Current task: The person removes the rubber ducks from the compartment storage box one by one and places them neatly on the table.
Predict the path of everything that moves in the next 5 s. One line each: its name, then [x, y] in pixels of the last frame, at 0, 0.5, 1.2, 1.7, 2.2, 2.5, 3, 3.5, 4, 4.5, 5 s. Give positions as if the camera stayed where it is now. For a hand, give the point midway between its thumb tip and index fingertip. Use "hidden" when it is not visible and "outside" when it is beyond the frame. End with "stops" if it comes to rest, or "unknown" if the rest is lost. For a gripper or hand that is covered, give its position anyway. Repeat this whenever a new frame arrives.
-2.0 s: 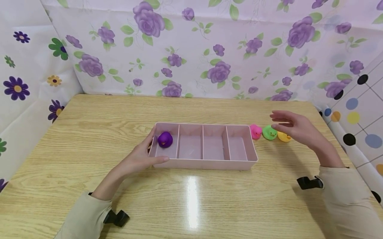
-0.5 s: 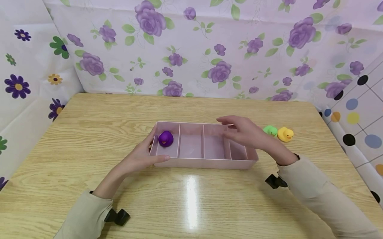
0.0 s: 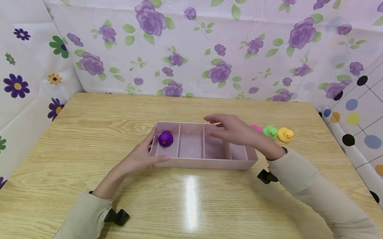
purple rubber duck: [166, 139] [166, 139] [166, 139] [166, 139] [164, 139] [163, 139] [163, 140] [163, 139] [163, 132] [168, 126] [177, 128]
right hand: [204, 126] [190, 129] [173, 129] [160, 137] [159, 140] [160, 141] [160, 140] [159, 137] [158, 130] [166, 124] [175, 127]

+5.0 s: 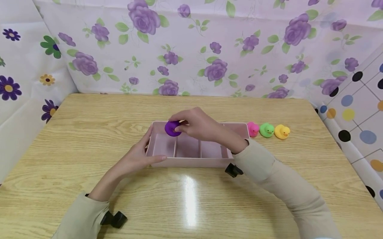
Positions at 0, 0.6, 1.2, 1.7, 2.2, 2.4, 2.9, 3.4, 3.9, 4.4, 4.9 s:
purple rubber duck: [173, 128] [186, 130] [200, 130] [207, 131] [216, 131] [220, 130] [232, 129] [244, 127] [256, 123] [267, 122] [280, 122]
right hand: [171, 127] [184, 129] [199, 129] [206, 130] [215, 129] [219, 129] [231, 128] [243, 125] [254, 121] [266, 120] [278, 120]

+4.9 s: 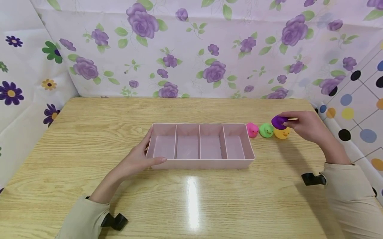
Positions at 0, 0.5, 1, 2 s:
purple rubber duck: [279, 122] [292, 122] [298, 127] hidden
right hand: [277, 120] [290, 121] [295, 124] unknown

